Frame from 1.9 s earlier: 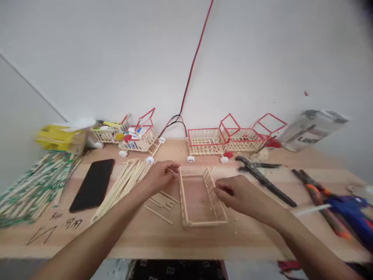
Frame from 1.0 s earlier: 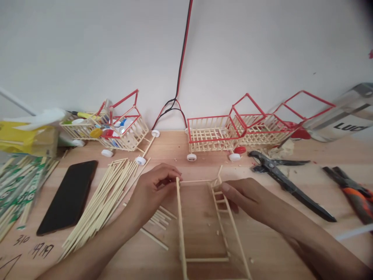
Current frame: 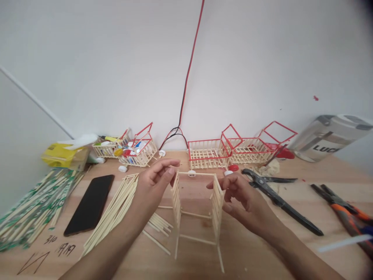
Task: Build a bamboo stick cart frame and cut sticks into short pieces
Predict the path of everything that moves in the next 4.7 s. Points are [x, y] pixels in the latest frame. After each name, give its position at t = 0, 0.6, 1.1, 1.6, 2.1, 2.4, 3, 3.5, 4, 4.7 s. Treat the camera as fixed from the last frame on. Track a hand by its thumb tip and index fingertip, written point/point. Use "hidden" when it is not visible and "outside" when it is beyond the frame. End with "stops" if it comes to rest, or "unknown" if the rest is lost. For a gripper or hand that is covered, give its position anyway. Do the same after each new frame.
bamboo stick cart frame: [197, 210] [201, 214] [201, 215] [201, 217] [200, 215] [201, 217] [201, 223] [213, 224] [215, 227] [209, 203]
left hand: [173, 168]/[178, 164] [199, 173]/[201, 177] [220, 184]/[229, 192] [219, 181]/[220, 191] [187, 179]/[186, 184] [189, 181]/[186, 188] [186, 172]/[189, 178] [184, 176]/[191, 180] [196, 195]/[192, 188] [189, 201]/[187, 165]
right hand: [219, 201]/[225, 193] [220, 190]/[213, 194] [221, 192]/[213, 197] [221, 193]/[214, 199] [222, 192]/[217, 199] [220, 191]/[216, 199] [221, 193]/[219, 208] [218, 194]/[220, 208] [223, 189]/[218, 189] [227, 185]/[226, 189]

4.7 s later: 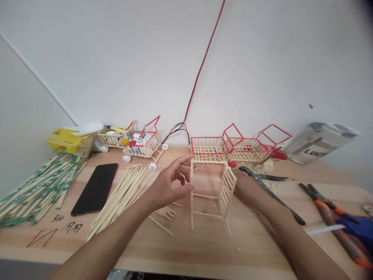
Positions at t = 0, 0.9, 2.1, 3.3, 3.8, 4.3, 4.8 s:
short bamboo stick: hidden [208, 190] [207, 189] [209, 190] [211, 190] [221, 186] [218, 178]
left hand: [195, 186]/[193, 156] [201, 195]/[205, 179] [202, 196]/[205, 197] [204, 196]/[208, 190] [206, 193]/[209, 191] [203, 186]/[207, 189] [202, 183]/[205, 184]
right hand: [225, 179]/[224, 182] [220, 189]/[217, 190] [217, 189]/[215, 190] [219, 187]/[217, 191] [221, 188]/[219, 192] [241, 176]/[232, 167] [231, 178]/[227, 168]

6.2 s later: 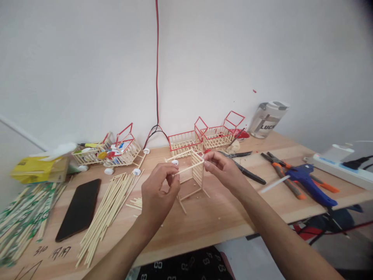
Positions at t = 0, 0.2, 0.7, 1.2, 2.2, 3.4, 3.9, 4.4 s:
short bamboo stick: [189, 168] [189, 168] [192, 168] [185, 170] hidden [116, 156] [124, 201] [129, 215]
left hand: [176, 176]/[179, 176] [177, 176]/[180, 176] [180, 177]/[182, 174] [179, 176]/[182, 175] [180, 171]/[181, 176] [115, 163]/[118, 164] [111, 223]/[114, 227] [127, 223]/[130, 226]
right hand: [203, 162]/[203, 162] [204, 163]/[204, 163] [205, 164]/[206, 163] [207, 163]/[207, 163] [213, 166]/[210, 166] unknown

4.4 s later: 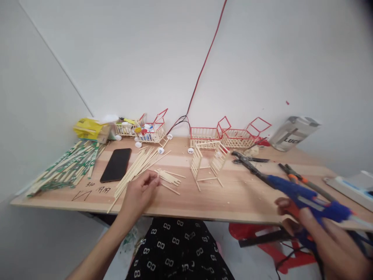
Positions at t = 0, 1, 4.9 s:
short bamboo stick: [159, 174] [215, 191] [216, 193]
left hand: [159, 179]/[159, 183] [211, 193]/[212, 194] [212, 195]/[212, 197]

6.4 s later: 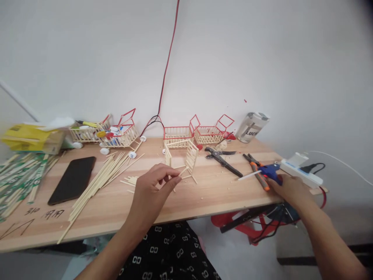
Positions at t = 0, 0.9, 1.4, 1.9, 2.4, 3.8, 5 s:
short bamboo stick: [182, 172] [191, 152] [191, 152] stops
left hand: [179, 178]/[180, 179] [186, 155]/[186, 158] [188, 154]/[186, 157] [188, 153]/[187, 156] [187, 153]/[187, 155] [187, 153]/[187, 155] [190, 153]/[189, 155]
right hand: [268, 176]/[277, 179] [195, 156]/[196, 154] stops

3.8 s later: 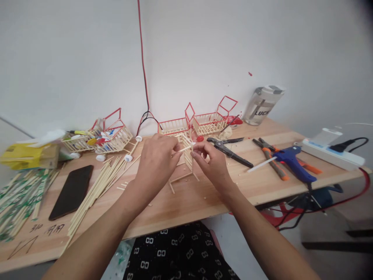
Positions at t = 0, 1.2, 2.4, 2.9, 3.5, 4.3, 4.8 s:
short bamboo stick: [185, 149] [186, 147] [185, 147] [183, 148] [177, 151] [170, 152] [172, 153]
left hand: [178, 151]/[178, 154] [182, 151]/[180, 154] [181, 149]/[179, 150] [180, 151]/[178, 149] [178, 151]/[179, 143] [161, 163]/[155, 148] [163, 164]/[160, 158]
right hand: [193, 153]/[193, 151] [193, 153]/[194, 151] [193, 154]/[193, 151] [198, 150]/[199, 143] [181, 151]/[175, 148] [181, 149]/[180, 150] [183, 149]/[182, 149]

